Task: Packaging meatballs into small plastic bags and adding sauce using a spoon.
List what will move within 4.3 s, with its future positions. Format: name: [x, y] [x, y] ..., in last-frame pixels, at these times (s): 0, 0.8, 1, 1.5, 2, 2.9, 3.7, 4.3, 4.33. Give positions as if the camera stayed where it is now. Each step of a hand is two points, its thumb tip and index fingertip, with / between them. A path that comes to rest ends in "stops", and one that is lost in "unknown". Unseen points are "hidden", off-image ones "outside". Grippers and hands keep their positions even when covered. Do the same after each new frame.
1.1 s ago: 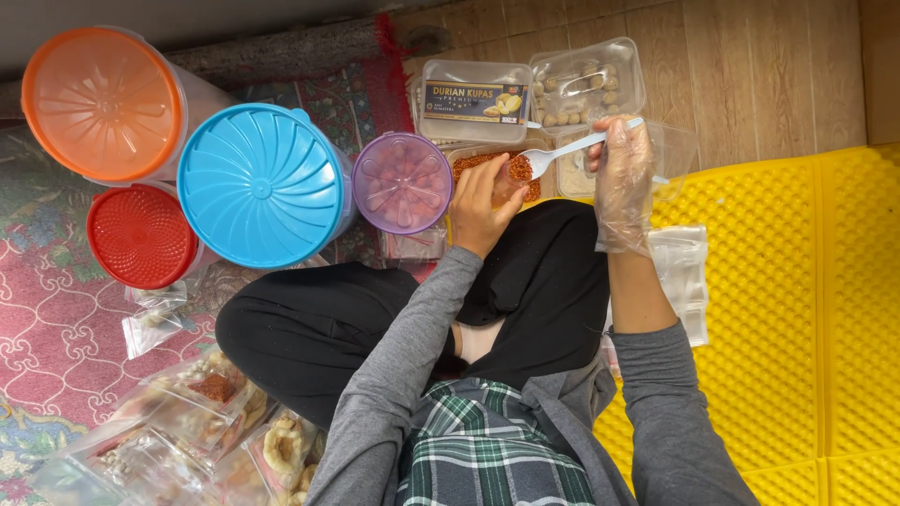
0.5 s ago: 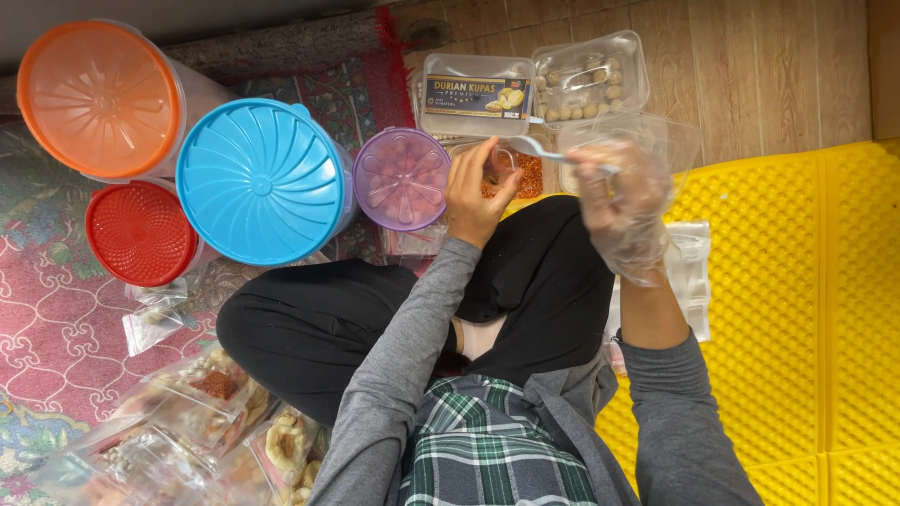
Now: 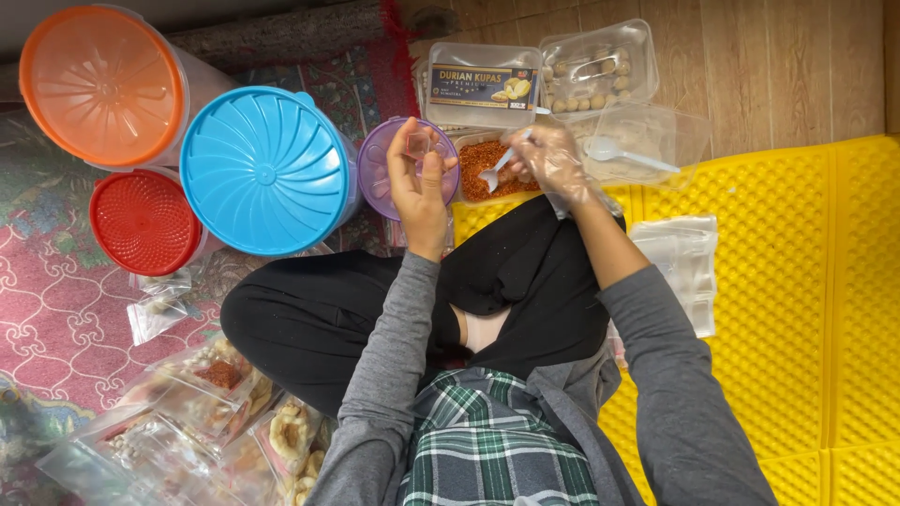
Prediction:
white plastic spoon: [503, 160] [597, 130] [611, 131] [568, 155] [605, 131] [583, 133] [586, 135] [543, 177] [546, 175]
small clear bag of chili flakes: [419, 148] [509, 181] [519, 175] [513, 172] [492, 169] [503, 174] [510, 172] [501, 170] [501, 168]
left hand: [430, 154]/[407, 120] [526, 195]/[508, 161] [532, 188]/[514, 154] [533, 179]/[512, 145] [512, 171]/[487, 136] [524, 180]/[505, 144] [529, 178]/[511, 143] [522, 172]/[499, 138] [521, 171]/[498, 137]
right hand: [518, 138]/[509, 140] [634, 105]/[618, 109] [650, 108]/[632, 110] [587, 141]/[574, 141] [634, 122]/[613, 122] [621, 106]/[601, 112] [625, 111]/[605, 116] [546, 179]/[544, 175] [556, 179]/[556, 176]

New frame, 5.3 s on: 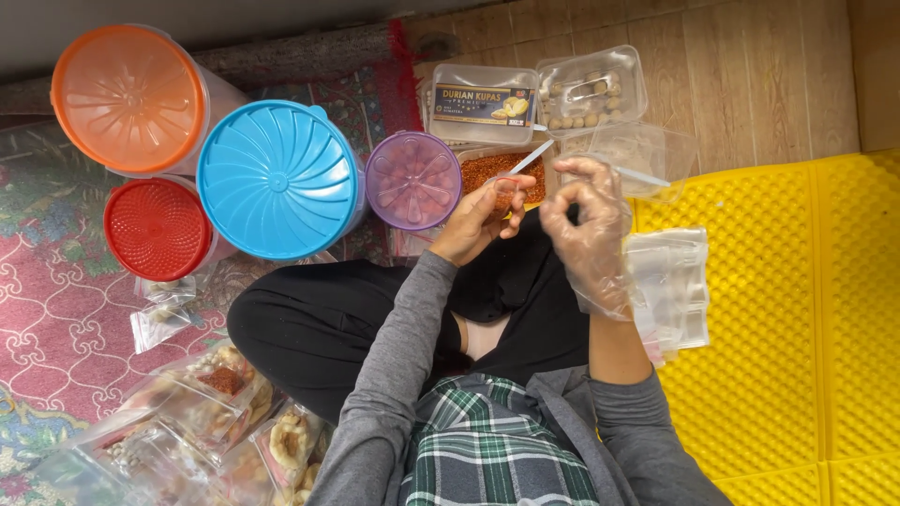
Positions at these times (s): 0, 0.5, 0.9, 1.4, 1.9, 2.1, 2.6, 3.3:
small clear bag of chili flakes: [503, 202] [511, 199] [512, 220] [505, 247] [495, 259] [491, 260] [479, 250] [452, 213]
left hand: [490, 190]/[528, 179] [499, 187]/[536, 178] [493, 197]/[541, 210] [504, 239]/[503, 237] [498, 248]/[498, 245] [492, 245]/[498, 247] [490, 263]/[484, 255] [366, 242]/[368, 228]
right hand: [544, 200]/[559, 217] [547, 197]/[556, 180] [533, 206]/[534, 205] [514, 235]/[517, 244] [499, 249]/[502, 257] [500, 247]/[503, 257] [500, 233]/[502, 243] [458, 211]/[461, 216]

